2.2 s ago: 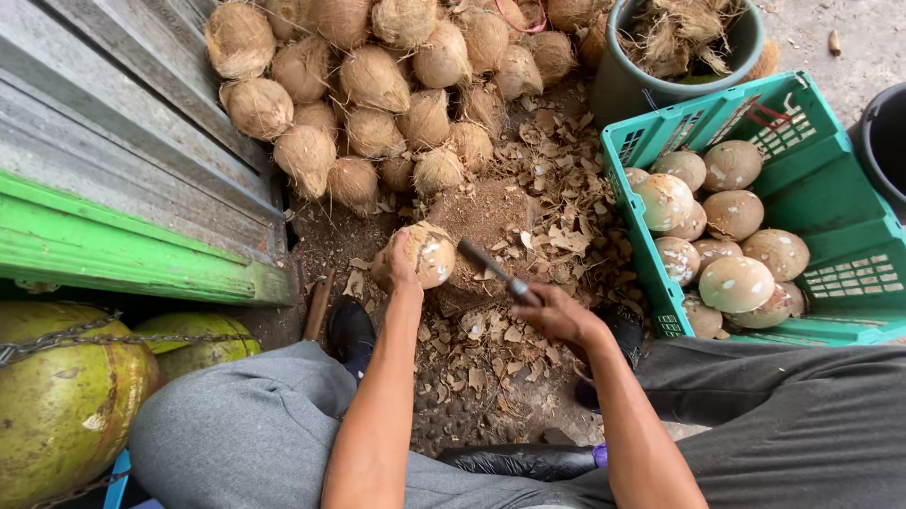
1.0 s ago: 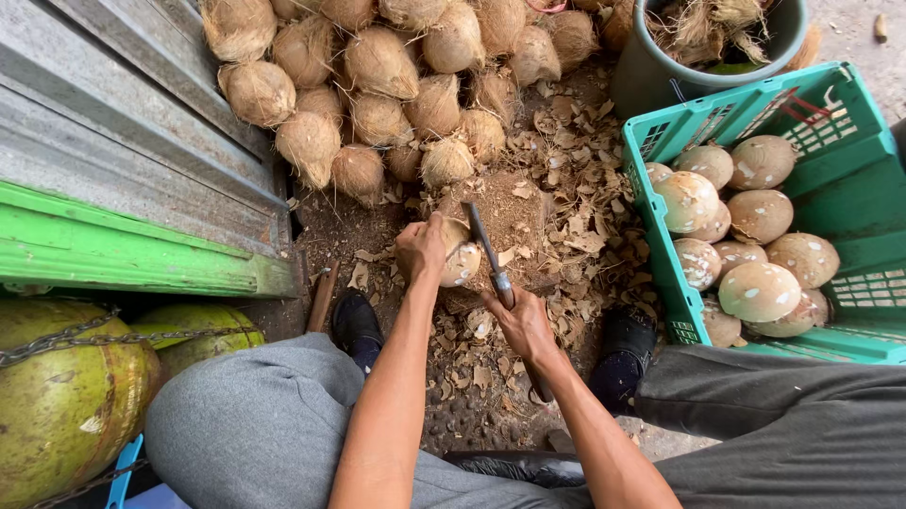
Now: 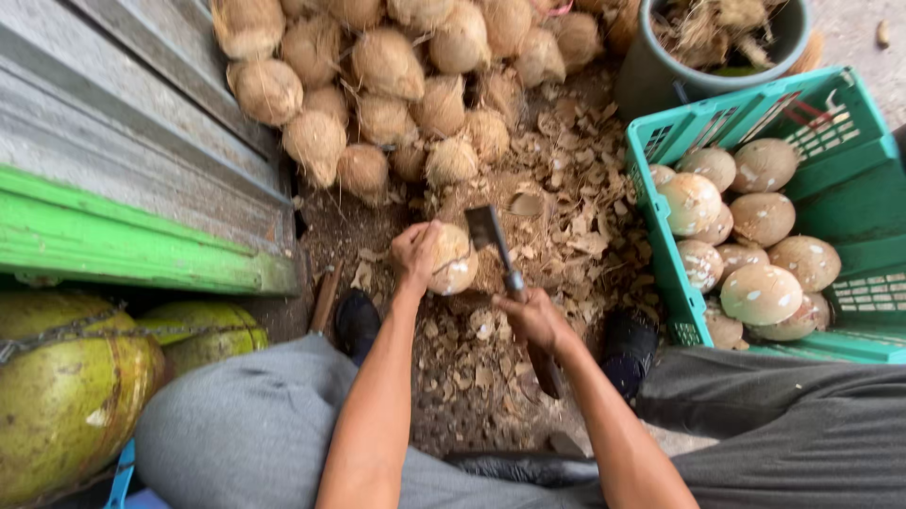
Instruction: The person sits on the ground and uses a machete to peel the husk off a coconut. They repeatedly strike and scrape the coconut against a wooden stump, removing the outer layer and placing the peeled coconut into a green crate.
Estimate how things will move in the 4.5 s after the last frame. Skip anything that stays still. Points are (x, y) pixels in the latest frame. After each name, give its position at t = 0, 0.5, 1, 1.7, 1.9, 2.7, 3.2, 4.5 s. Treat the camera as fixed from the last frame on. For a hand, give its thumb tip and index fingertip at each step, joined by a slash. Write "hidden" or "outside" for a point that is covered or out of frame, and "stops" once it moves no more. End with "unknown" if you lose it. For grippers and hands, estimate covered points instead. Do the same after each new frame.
left hand: (436, 222)/(435, 227) (438, 220)/(428, 217) (443, 216)/(438, 225) (440, 221)/(438, 232) (440, 219)/(441, 239) (440, 219)/(442, 236) (438, 220)/(437, 246) (440, 222)/(443, 235)

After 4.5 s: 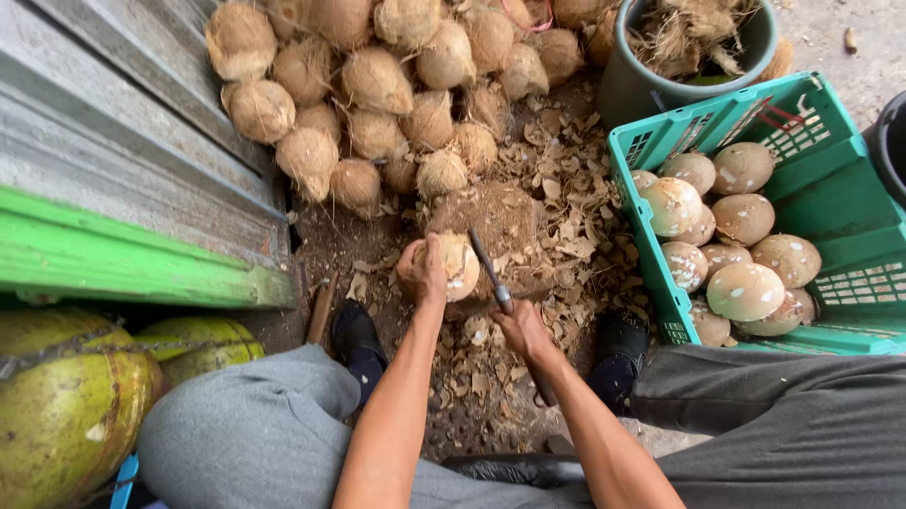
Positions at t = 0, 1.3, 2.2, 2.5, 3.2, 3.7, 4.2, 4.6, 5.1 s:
wooden-handled chopping blade: (507, 307) (504, 315) (517, 303) (507, 311) (513, 300) (523, 287) (521, 285) (523, 287) (516, 301)
right hand: (491, 309)/(499, 328) (487, 318)/(501, 334) (500, 309)/(510, 323) (487, 315)/(498, 328) (494, 297)/(512, 319) (498, 294)/(514, 318) (496, 288)/(509, 311) (498, 286)/(510, 310) (494, 306)/(499, 320)

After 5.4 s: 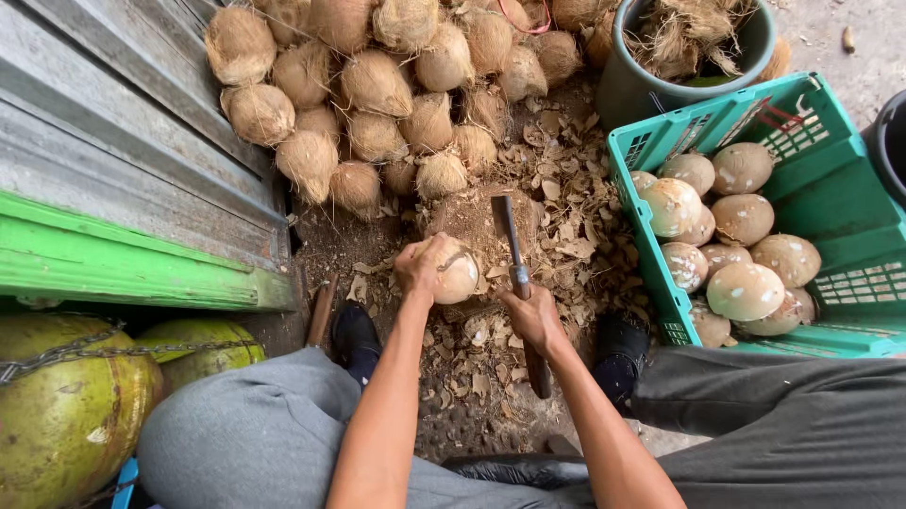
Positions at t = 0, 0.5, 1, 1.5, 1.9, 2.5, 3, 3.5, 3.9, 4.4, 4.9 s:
wooden-handled chopping blade: (522, 290) (505, 296) (507, 285) (515, 289) (511, 284) (501, 304) (505, 299) (516, 310) (506, 308) (504, 294) (513, 293)
right hand: (500, 292)/(511, 307) (483, 298)/(502, 316) (485, 297)/(501, 316) (491, 288)/(506, 308) (489, 295)/(501, 318) (490, 301)/(498, 321) (487, 294)/(500, 319) (494, 301)/(505, 322) (491, 306)/(498, 325) (490, 307)/(502, 324) (493, 303)/(507, 327)

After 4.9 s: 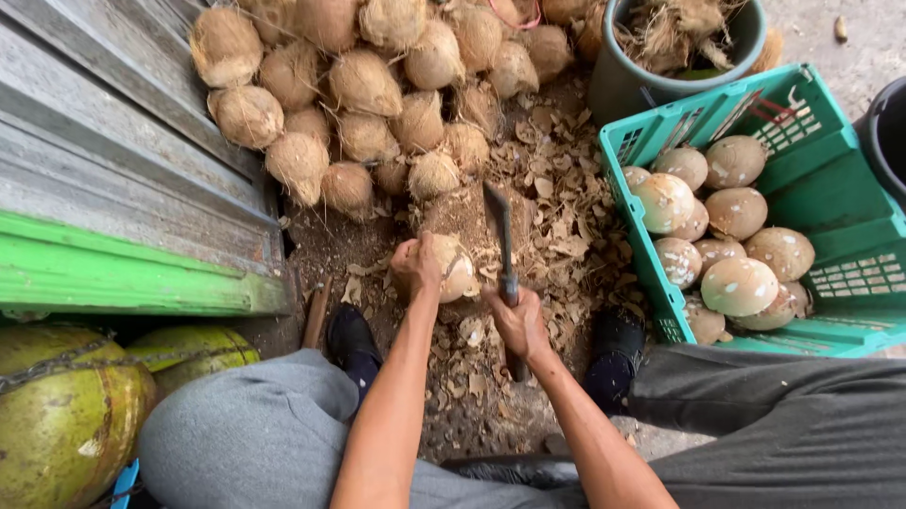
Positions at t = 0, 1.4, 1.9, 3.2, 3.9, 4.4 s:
wooden-handled chopping blade: (510, 287) (493, 298) (508, 296) (516, 283) (506, 297) (507, 299)

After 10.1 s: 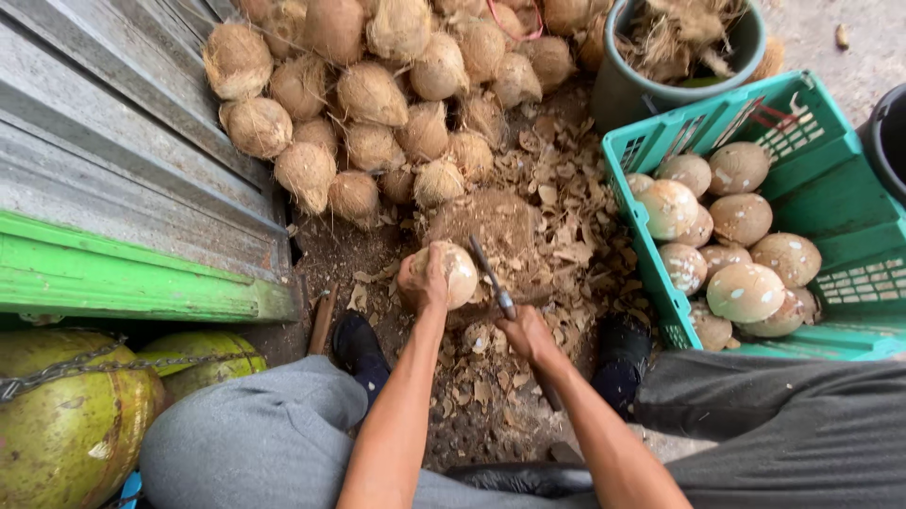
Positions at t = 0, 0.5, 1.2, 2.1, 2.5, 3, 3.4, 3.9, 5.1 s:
wooden-handled chopping blade: (508, 310) (498, 310) (514, 301) (507, 299) (507, 299) (507, 299) (507, 299) (499, 287) (563, 274)
left hand: (434, 240)/(423, 252) (431, 246)/(419, 258) (434, 249)/(423, 260) (430, 247)/(428, 258) (423, 245)/(421, 253) (425, 247)/(423, 258) (421, 246)/(416, 255) (426, 243)/(417, 246) (465, 250)/(433, 234)
right hand: (494, 317)/(504, 330) (487, 317)/(497, 331) (498, 303)/(507, 302) (520, 421)/(460, 356) (492, 308)/(508, 287) (506, 300)/(525, 282) (509, 300)/(530, 277) (501, 304)/(506, 274) (551, 285)/(556, 289)

